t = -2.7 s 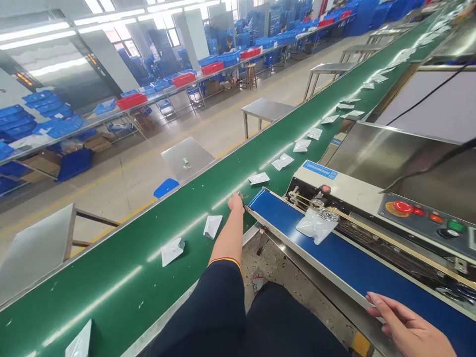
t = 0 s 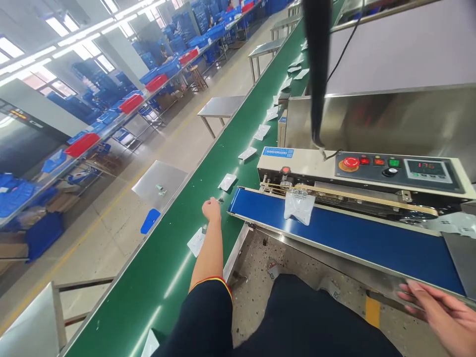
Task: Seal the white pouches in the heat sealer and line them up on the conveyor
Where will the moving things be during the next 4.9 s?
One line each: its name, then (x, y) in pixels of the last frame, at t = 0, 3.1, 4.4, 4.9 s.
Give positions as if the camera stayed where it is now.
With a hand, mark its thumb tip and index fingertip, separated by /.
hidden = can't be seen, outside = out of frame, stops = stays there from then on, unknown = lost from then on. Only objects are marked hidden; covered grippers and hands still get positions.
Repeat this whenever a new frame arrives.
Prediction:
white pouch: (218, 201) (271, 196) hidden hidden
white pouch: (196, 242) (238, 187) (406, 233) (354, 220)
left hand: (213, 198)/(213, 202) (236, 185)/(235, 187) (385, 213)/(387, 222) (242, 227)/(243, 228)
right hand: (397, 278)/(398, 279) (361, 256)/(358, 260) (426, 223)/(425, 229) unknown

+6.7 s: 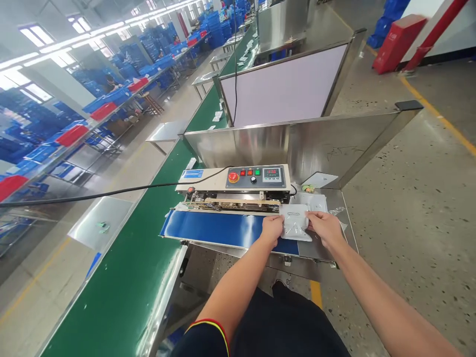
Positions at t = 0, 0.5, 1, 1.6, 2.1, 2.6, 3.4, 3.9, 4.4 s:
white pouch: (295, 222) (169, 208) (169, 208) (169, 208) (169, 208) (169, 208) hidden hidden hidden
white pouch: (315, 204) (313, 202) (310, 210) (305, 223) (272, 221) (170, 206) stops
white pouch: hidden hidden hidden (312, 200) (312, 200) (308, 206) (298, 219) (288, 221) (164, 207)
left hand: (288, 212)/(285, 221) (245, 218)/(245, 218) (278, 221)/(278, 217) (294, 217)/(296, 231) (260, 214)/(262, 218) (280, 222)/(281, 216) (295, 220)/(298, 223) (281, 213)/(282, 219) (244, 221)/(245, 221)
right hand: (301, 212)/(305, 215) (313, 197)/(316, 202) unknown

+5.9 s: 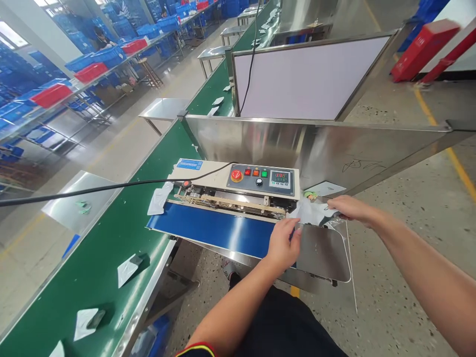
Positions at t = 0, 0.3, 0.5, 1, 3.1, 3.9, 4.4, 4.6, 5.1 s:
white pouch: (316, 211) (319, 241) (304, 242) (300, 238) (147, 204) stops
white pouch: (131, 269) (131, 269) (131, 269) (131, 269) (234, 264) (284, 232) (239, 226) stops
white pouch: (88, 322) (88, 322) (88, 322) (88, 322) (88, 322) (88, 322) (88, 322) (64, 256) (159, 237)
left hand: (300, 231)/(302, 221) (307, 234)/(307, 233) (295, 235)/(296, 235) (286, 223)/(290, 230) (234, 245)/(245, 248) (276, 218)/(276, 224) (148, 242)/(144, 238) (156, 237)/(148, 231) (174, 228)/(183, 229)
right hand: (327, 205)/(337, 212) (325, 229)/(323, 240) (310, 243)/(309, 244) (309, 232)/(311, 233) (250, 261)/(247, 257) (294, 224)/(296, 227) unknown

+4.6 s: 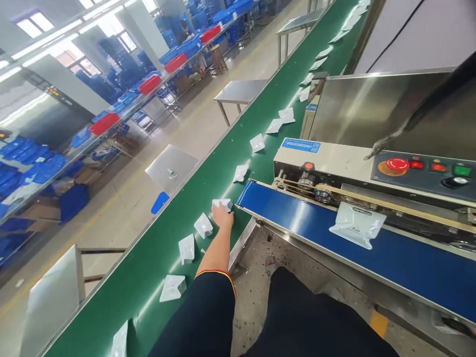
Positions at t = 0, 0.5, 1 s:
white pouch: (222, 206) (333, 215) outside
left hand: (229, 210)/(222, 203) (286, 207)/(289, 211) (466, 262)/(461, 272)

